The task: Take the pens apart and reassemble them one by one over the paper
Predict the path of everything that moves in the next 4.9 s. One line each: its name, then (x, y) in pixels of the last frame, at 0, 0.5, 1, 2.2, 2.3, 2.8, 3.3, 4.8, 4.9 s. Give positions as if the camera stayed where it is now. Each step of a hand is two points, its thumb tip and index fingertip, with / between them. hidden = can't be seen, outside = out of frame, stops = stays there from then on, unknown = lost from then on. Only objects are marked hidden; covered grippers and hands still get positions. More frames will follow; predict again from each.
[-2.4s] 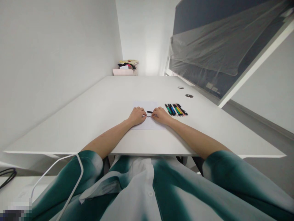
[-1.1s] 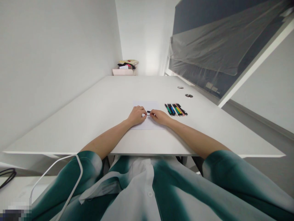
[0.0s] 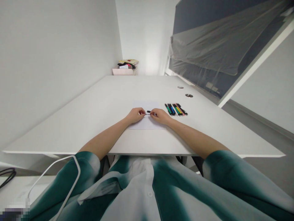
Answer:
thin pen refill with tip: (148, 114) (148, 114) (148, 115) (144, 113) (144, 112) (141, 111) (142, 113) hidden hidden
left hand: (144, 115)/(145, 115) (144, 115)/(146, 115) (146, 116)/(148, 116) (140, 113)/(141, 115) (140, 113)/(141, 114) (136, 111)/(138, 112) (141, 113)/(142, 114) stops
right hand: (152, 116)/(149, 116) (152, 116)/(150, 116) (151, 116)/(149, 117) (154, 112)/(153, 112) (155, 112)/(153, 112) (156, 111)/(155, 111) (153, 114)/(150, 114) stops

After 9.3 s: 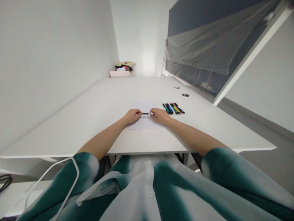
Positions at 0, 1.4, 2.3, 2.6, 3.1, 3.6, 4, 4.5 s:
white pen with black grip: (148, 114) (151, 108) (151, 109) (156, 110) (164, 108) (160, 108) (159, 108) (163, 107)
right hand: (151, 115)/(149, 113) (160, 102)/(153, 106) (154, 104)/(150, 109) (150, 112)/(148, 112) (156, 108)/(157, 109) (153, 110)/(155, 113) (153, 111)/(155, 113) (155, 106)/(158, 110)

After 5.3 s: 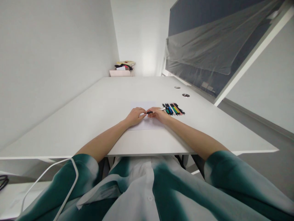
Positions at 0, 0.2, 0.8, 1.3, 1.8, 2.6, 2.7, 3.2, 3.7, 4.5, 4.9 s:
white pen with black grip: (156, 111) (153, 109) (152, 109) (151, 109) (145, 116) (145, 119) (145, 119) (164, 109) (164, 109) hidden hidden
left hand: (146, 115)/(147, 114) (144, 114)/(145, 114) (144, 116)/(145, 116) (142, 114)/(142, 114) (137, 113)/(139, 113) (138, 112)/(139, 112) (138, 112)/(140, 111) (138, 112)/(140, 104) stops
right hand: (149, 109)/(147, 112) (155, 102)/(149, 110) (161, 98)/(152, 109) (157, 100)/(148, 109) (149, 118)/(145, 117) (145, 120)/(149, 123) (145, 119)/(149, 123) (166, 109)/(166, 111) stops

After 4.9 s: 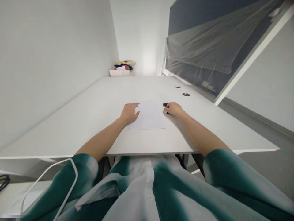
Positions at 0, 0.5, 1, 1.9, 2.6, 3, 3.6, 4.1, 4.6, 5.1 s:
left hand: (138, 112)/(139, 104) (138, 112)/(140, 104) (136, 110)/(135, 106) (140, 115)/(135, 109) (140, 115)/(134, 109) unknown
right hand: (166, 109)/(167, 110) (166, 109)/(167, 110) (164, 105)/(163, 105) (149, 116)/(150, 110) stops

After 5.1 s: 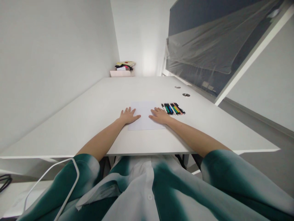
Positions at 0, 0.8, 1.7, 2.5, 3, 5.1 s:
bunch of colored pens: (174, 109) (174, 109) (171, 107) (171, 108) (158, 105) (107, 112)
right hand: (149, 116)/(150, 111) (150, 115)/(151, 111) (167, 109)/(175, 106) (169, 114)/(172, 109) (153, 106)/(153, 104) unknown

